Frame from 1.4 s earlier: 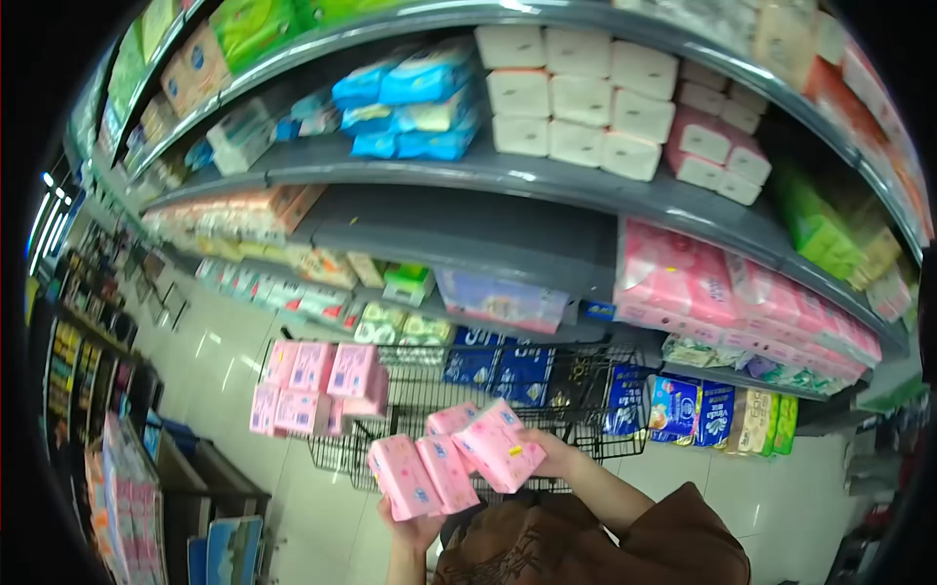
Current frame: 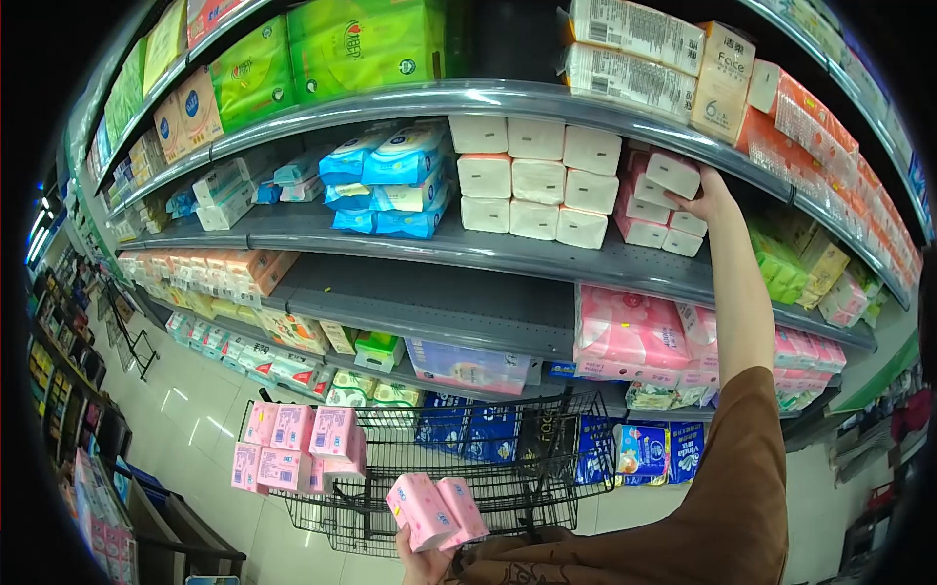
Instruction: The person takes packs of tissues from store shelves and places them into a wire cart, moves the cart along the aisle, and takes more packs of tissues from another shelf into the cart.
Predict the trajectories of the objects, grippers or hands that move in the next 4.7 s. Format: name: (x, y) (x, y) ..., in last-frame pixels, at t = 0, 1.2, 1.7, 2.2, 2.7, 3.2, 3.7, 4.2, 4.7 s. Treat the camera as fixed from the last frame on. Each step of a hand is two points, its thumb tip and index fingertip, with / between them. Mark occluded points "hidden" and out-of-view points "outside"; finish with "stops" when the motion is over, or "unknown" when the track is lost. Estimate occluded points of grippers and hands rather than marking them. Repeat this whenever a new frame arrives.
pair of pink tissue packs: (436, 512) (465, 494) (507, 471) (691, 304) (702, 194) (701, 180) (715, 191) (687, 174) (687, 174)
left hand: (401, 525)/(433, 505) (431, 504)/(456, 488) (510, 500)/(495, 475) (519, 494)/(493, 458) (471, 500)/(448, 483) (462, 505)/(443, 489) (450, 510)/(434, 496) (449, 516)/(435, 503) (427, 525)/(417, 514)
right hand: (695, 149)/(682, 155) (647, 176)/(670, 158) (513, 511)/(556, 456) (723, 321)/(702, 303) (727, 167)/(708, 184) (670, 193)/(696, 162) (644, 186)/(650, 155) (686, 218)/(687, 201) (524, 463)/(523, 451)

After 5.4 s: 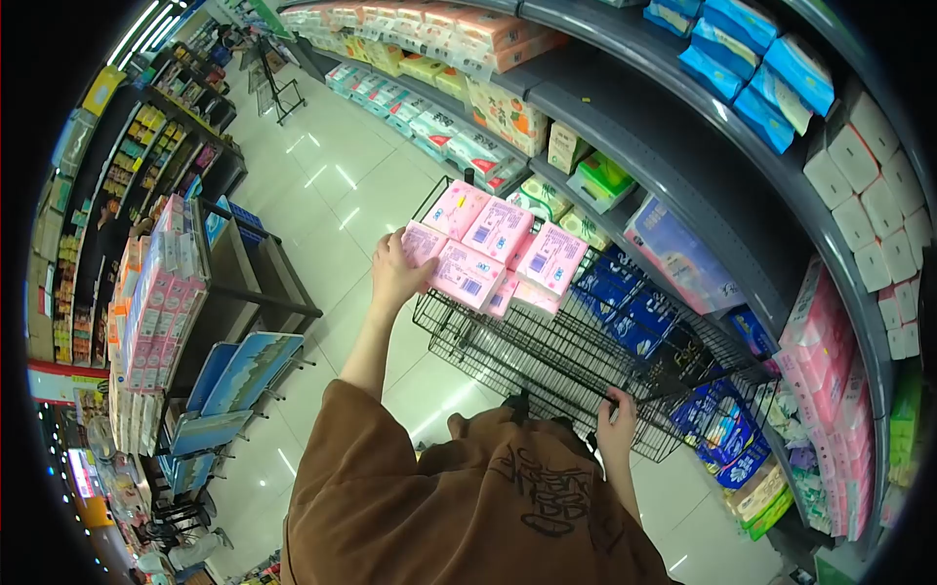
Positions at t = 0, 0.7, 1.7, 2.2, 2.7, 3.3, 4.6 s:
pink tissue pack: (422, 244) (403, 246) (470, 280) (471, 283) (579, 401) (609, 412) (839, 431)
pink tissue pack: (467, 275) (467, 275) (462, 304) (463, 309) (595, 373) (579, 390) (657, 427)
left hand: (432, 260)/(399, 226) (407, 274)/(381, 222) (458, 256)/(469, 259) (453, 257)/(460, 253) (570, 386)/(556, 341) (581, 364)/(581, 337) (658, 408)/(659, 399)
right hand: (607, 403)/(612, 392) (594, 398)/(600, 385) (499, 287)/(502, 291) (495, 296)/(494, 291) (585, 415)/(581, 398) (626, 434)/(617, 408) (845, 449)/(855, 432)

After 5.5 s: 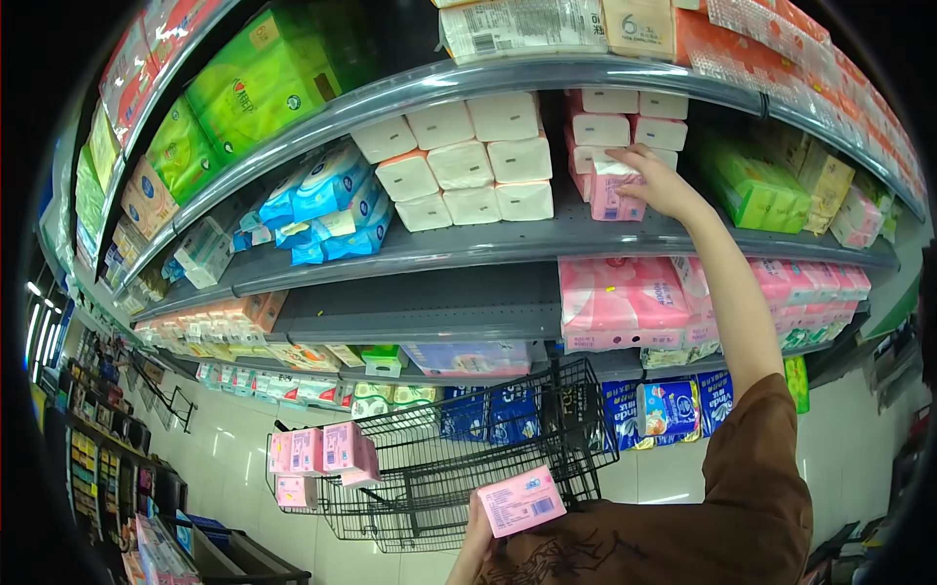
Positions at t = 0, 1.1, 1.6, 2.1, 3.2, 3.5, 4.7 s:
pink tissue pack: (618, 193) (605, 199) (606, 202) (607, 210) stops
pink tissue pack: (521, 500) (517, 517) (521, 511) (528, 510) (666, 202) (673, 210) (673, 210)
pink tissue pack: hidden hidden hidden hidden (516, 502) (533, 488) (607, 171)
left hand: (482, 495)/(493, 489) (484, 515)/(491, 506) (495, 513)/(502, 505) (494, 511)/(505, 505) (478, 505)/(495, 495) (494, 485)/(512, 476) (482, 514)/(487, 504)
right hand: (625, 192)/(608, 151) (627, 203)/(637, 166) (622, 217)/(626, 192) (541, 539)/(529, 494) (688, 224)/(697, 193) (562, 502)/(568, 445) (618, 196)/(631, 153)

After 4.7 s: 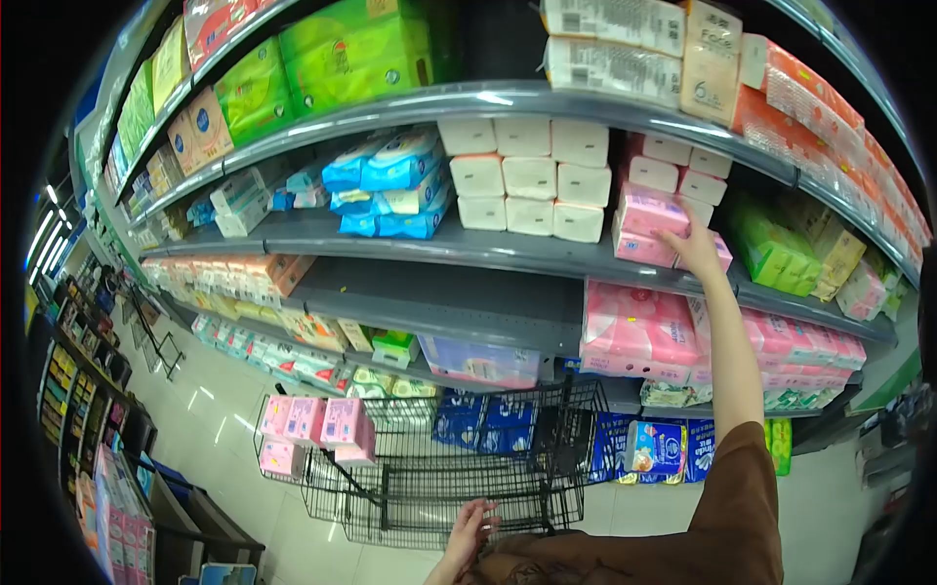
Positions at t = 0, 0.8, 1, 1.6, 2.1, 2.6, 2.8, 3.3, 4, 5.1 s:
pink tissue pack: (343, 420) (343, 420) (343, 420) (382, 437) (475, 486) (742, 242) (711, 228) stops
pink tissue pack: (357, 446) (357, 446) (356, 452) (358, 434) (446, 479) (482, 474) (488, 480) (538, 473) (672, 197) (667, 186)
left hand: (478, 509)/(483, 501) (330, 456)/(321, 451) (332, 430)/(330, 437) (378, 458)/(353, 439) (449, 521)/(437, 490) (475, 494)/(470, 483) (481, 501)/(476, 490) (523, 496)/(521, 481) (487, 499)/(491, 483) (293, 443)/(280, 432)
right hand: (660, 233)/(676, 199) (414, 511)/(410, 500) (419, 513)/(418, 504) (419, 511)/(423, 497) (477, 488)/(498, 459) (761, 260)/(760, 258) (726, 244)/(728, 245) (563, 482)/(584, 429) (675, 190)/(705, 210) (449, 506)/(457, 487)

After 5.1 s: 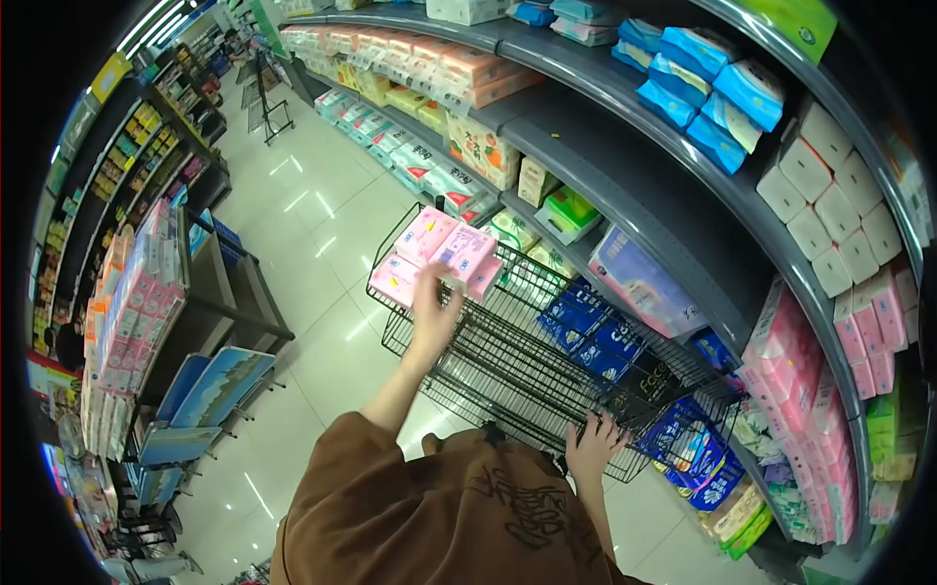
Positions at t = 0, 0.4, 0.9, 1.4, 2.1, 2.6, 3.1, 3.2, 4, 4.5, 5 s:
pink tissue pack: (464, 252) (468, 252) (468, 262) (502, 316) (508, 319) (505, 309) (455, 393) (449, 416) (507, 428) (609, 476) (633, 484)
pink tissue pack: (425, 234) (434, 227) (434, 232) (486, 258) (500, 273) (488, 271) (483, 376) (476, 402) (544, 417) (628, 467) (645, 463)
pink tissue pack: (483, 278) (483, 278) (483, 278) (483, 278) (483, 278) (483, 278) (483, 278) (483, 278) (614, 351) (796, 485) (905, 368)
left hand: (459, 288)/(449, 269) (465, 248)/(441, 224) (466, 267)/(450, 232) (493, 325)/(491, 296) (507, 333)/(512, 280) (497, 335)/(496, 291) (444, 389)/(455, 371) (440, 414)/(445, 392) (494, 421)/(509, 404) (606, 472)/(612, 452) (630, 483)/(623, 454)
right hand: (575, 428)/(594, 414) (572, 426)/(592, 413) (578, 430)/(594, 417) (582, 433)/(594, 419) (585, 434)/(598, 418) (578, 429)/(593, 414) (528, 342)/(546, 318) (493, 313)/(504, 285) (617, 370)/(628, 361) (789, 501)/(797, 496) (896, 382)/(911, 368)

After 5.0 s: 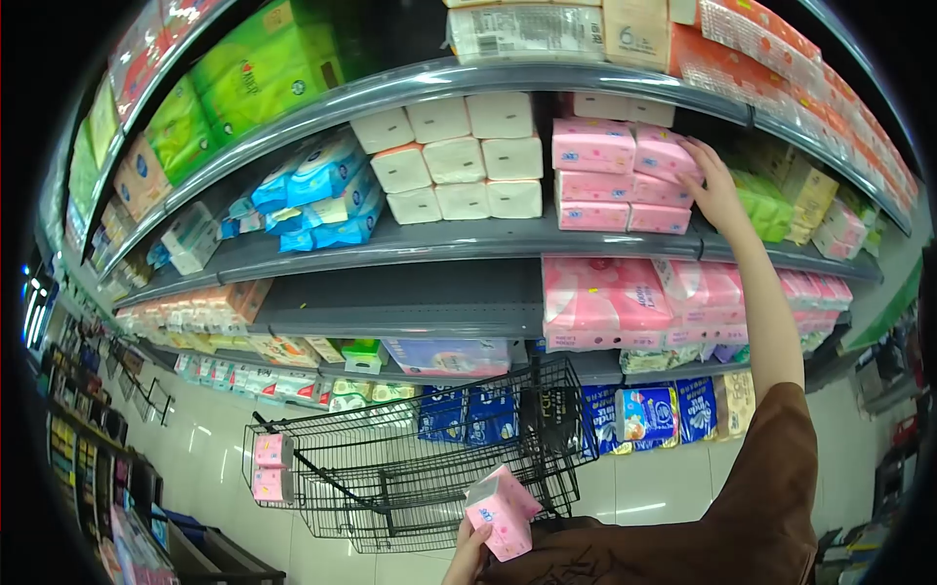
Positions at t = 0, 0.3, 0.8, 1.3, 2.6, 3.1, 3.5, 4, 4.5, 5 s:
pink tissue pack: (499, 522) (493, 514) (497, 513) (528, 465) (610, 116) stops
pink tissue pack: (517, 493) (513, 490) (518, 487) (499, 487) (511, 496) (511, 497) (555, 464) (705, 153) (688, 128) (686, 129)
pink tissue pack: (666, 154) (667, 153) (744, 163) stops
left hand: (487, 525)/(482, 503) (480, 521)/(476, 501) (485, 516)/(483, 496) (518, 495)/(500, 463) (492, 507)/(498, 488) (488, 511)/(494, 493) (510, 519)/(535, 482) (506, 514)/(526, 484) (491, 517)/(505, 492) (486, 508)/(499, 493)
right hand: (679, 175)/(680, 141) (643, 163)/(660, 126) (621, 192)/(621, 159) (539, 510)/(542, 444) (619, 153)/(609, 133) (637, 180)/(647, 149) (565, 476)/(552, 405) (720, 183)/(709, 144) (675, 178)/(677, 142) (680, 218)/(677, 188)

